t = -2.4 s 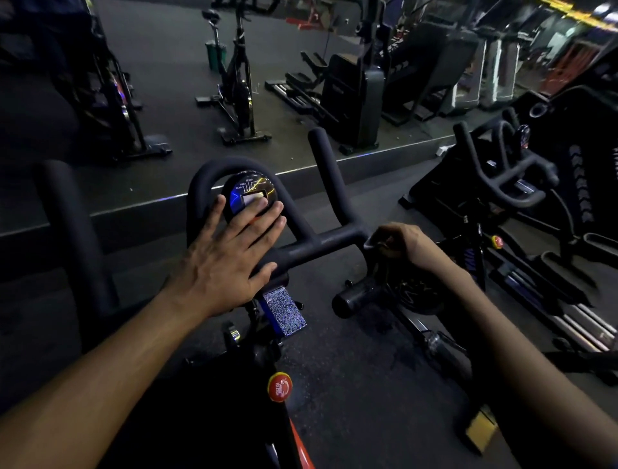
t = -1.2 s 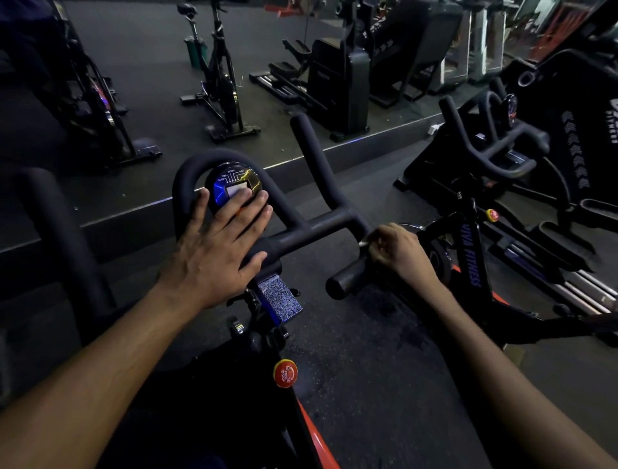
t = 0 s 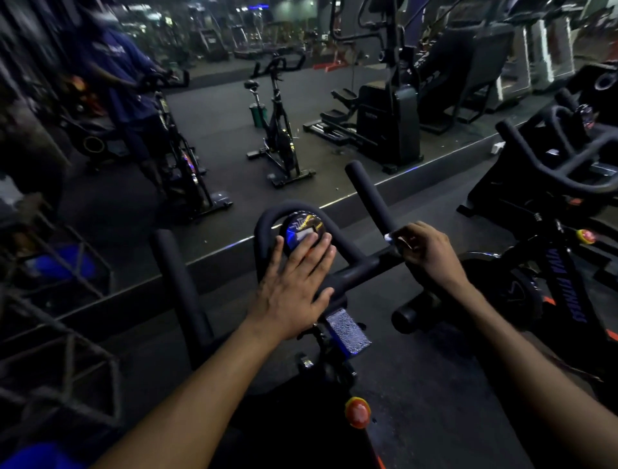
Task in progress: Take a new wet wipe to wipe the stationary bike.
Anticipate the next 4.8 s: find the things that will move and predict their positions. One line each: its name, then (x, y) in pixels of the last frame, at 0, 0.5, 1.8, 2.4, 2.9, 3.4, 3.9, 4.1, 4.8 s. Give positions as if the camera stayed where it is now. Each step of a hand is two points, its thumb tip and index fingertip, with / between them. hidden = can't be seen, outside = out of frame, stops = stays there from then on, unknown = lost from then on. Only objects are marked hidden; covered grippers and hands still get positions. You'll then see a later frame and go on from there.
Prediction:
white wet wipe: (389, 238) (273, 292) (175, 243) (254, 173) (314, 184) (363, 194) (404, 221) (388, 200) (379, 191)
left hand: (325, 289)/(327, 246) (222, 325)/(239, 289) (163, 251)/(181, 247) (245, 190)/(255, 189) (321, 196)/(332, 199) (414, 218)/(428, 231) (420, 279)/(429, 293) (422, 282)/(424, 296) (426, 281)/(436, 299)
right hand: (394, 246)/(388, 241) (276, 301)/(270, 297) (179, 245)/(174, 240) (256, 177)/(254, 169) (321, 186)/(321, 175) (358, 198)/(367, 191) (403, 220)/(409, 222) (387, 199)/(393, 200) (383, 191)/(387, 193)

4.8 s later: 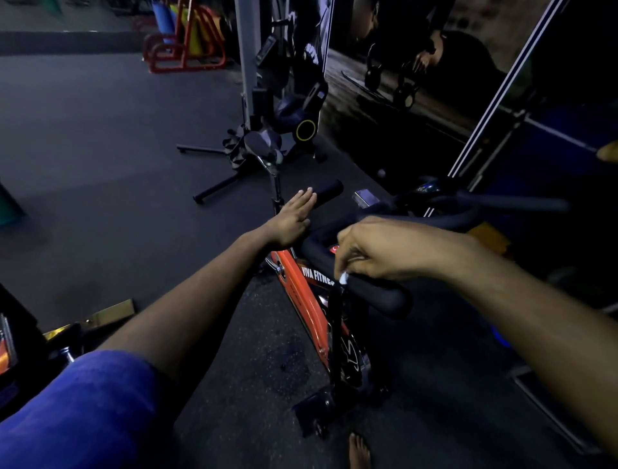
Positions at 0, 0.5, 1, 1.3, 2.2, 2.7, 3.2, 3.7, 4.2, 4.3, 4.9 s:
white wet wipe: (344, 278) (337, 278) (352, 286) (314, 262) (350, 220) (414, 221) (375, 222) (475, 214) (474, 211) stops
left hand: (303, 219)/(309, 194) (301, 219)/(307, 193) (306, 217)/(307, 194) (302, 218)/(307, 193) (318, 216)/(315, 197) (318, 217)/(315, 197) (317, 216)/(315, 197) (335, 217)/(335, 191) (376, 212)/(379, 197) stops
right hand: (342, 266)/(331, 277) (340, 265)/(336, 285) (348, 275)/(343, 289) (313, 261)/(312, 267) (364, 216)/(357, 222) (418, 220)/(414, 222) (390, 216)/(378, 223) (480, 209)/(468, 211) (442, 193)/(436, 197) (441, 193)/(436, 197) (471, 203)/(470, 212)

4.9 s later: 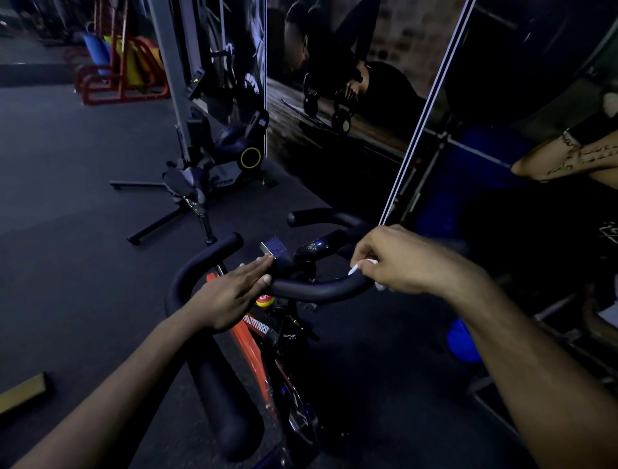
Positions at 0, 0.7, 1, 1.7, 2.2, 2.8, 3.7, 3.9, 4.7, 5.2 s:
white wet wipe: (361, 267) (368, 264) (372, 262) (377, 276) (381, 288) (428, 357) (449, 248) (429, 202) (312, 201) (318, 217)
left hand: (267, 278)/(273, 253) (262, 284)/(269, 257) (263, 283)/(268, 258) (231, 274)/(238, 255) (234, 276)/(240, 260) (280, 289)/(284, 255) (380, 253)/(352, 216) (369, 234)/(345, 208) (351, 233)/(333, 213) (363, 224)/(335, 223)
right hand: (357, 263)/(358, 273) (343, 237)/(339, 243) (367, 254)/(362, 264) (270, 294)/(268, 287) (386, 280)/(377, 285) (438, 345)/(429, 347) (446, 234)/(446, 236) (428, 203)/(422, 194) (315, 203)/(310, 202) (322, 214)/(315, 217)

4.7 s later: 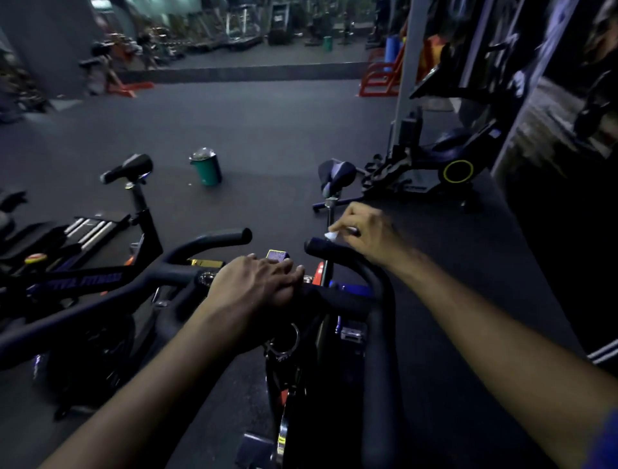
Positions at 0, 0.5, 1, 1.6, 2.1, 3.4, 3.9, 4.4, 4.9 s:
white wet wipe: (332, 235) (328, 256) (320, 251) (375, 285) (368, 268) (371, 370) (375, 329) (381, 451) (382, 396)
left hand: (299, 292)/(311, 258) (308, 290)/(301, 270) (309, 295)/(318, 272) (322, 295)/(315, 262) (319, 297)/(313, 264) (310, 297)/(310, 265) (310, 295)/(308, 269) (311, 296)/(313, 264) (310, 296)/(314, 262)
right hand: (336, 239)/(329, 235) (329, 254)/(329, 255) (326, 251)/(326, 253) (379, 283)/(373, 284) (374, 266)/(367, 266) (376, 360)/(368, 362) (385, 324)/(372, 324) outside/(371, 462) (390, 391)/(376, 392)

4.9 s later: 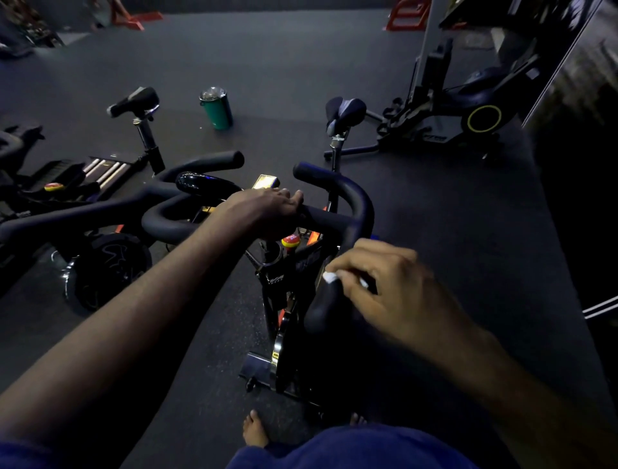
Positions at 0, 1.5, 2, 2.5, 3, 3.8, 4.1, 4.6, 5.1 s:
white wet wipe: (331, 278) (308, 217) (314, 226) (256, 194) (231, 191) (273, 202) (306, 190) (322, 175) (324, 194)
left hand: (293, 215)/(300, 184) (235, 184)/(229, 166) (225, 170)/(188, 143) (230, 175)/(173, 155) (229, 175)/(172, 155) (230, 177)/(175, 158) (242, 193)/(211, 158) (287, 197)/(270, 182) (290, 196)/(264, 180)
right hand: (336, 272)/(328, 276) (322, 217)/(317, 224) (315, 222)/(314, 227) (268, 193)/(261, 194) (238, 187)/(236, 186) (286, 199)/(277, 205) (314, 179)/(309, 179) (323, 186)/(319, 179) (338, 182)/(320, 192)

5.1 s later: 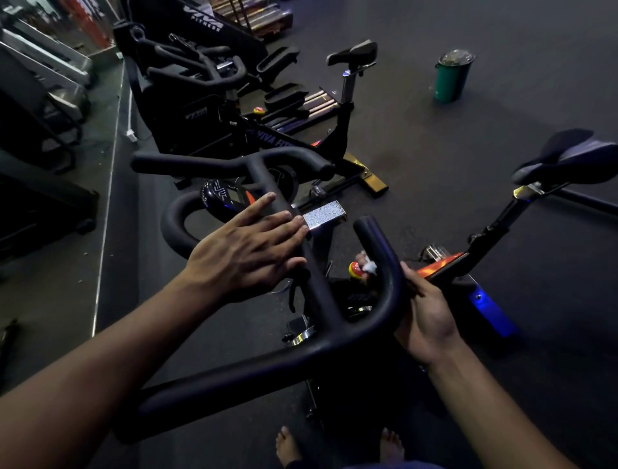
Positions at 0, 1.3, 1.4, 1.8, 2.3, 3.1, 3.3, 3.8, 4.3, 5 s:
white wet wipe: (369, 267) (377, 277) (375, 290) hidden hidden (213, 368) (181, 375) (260, 404) (168, 379) (282, 410)
left hand: (300, 253)/(301, 218) (300, 256)/(300, 218) (299, 259)/(301, 221) (288, 268)/(301, 231) (240, 259)/(263, 236) (242, 262)/(268, 237) (243, 261)/(266, 239) (240, 262)/(265, 238) (240, 260)/(265, 237) (242, 261)/(266, 231)
right hand: (396, 265)/(368, 261) (398, 287)/(390, 267) (397, 303)/(394, 279) (361, 354)/(364, 342) (334, 370)/(331, 353) (193, 401)/(217, 380) (161, 411)/(173, 375) (257, 401)/(250, 391) (154, 418)/(160, 382) (278, 422)/(271, 401)

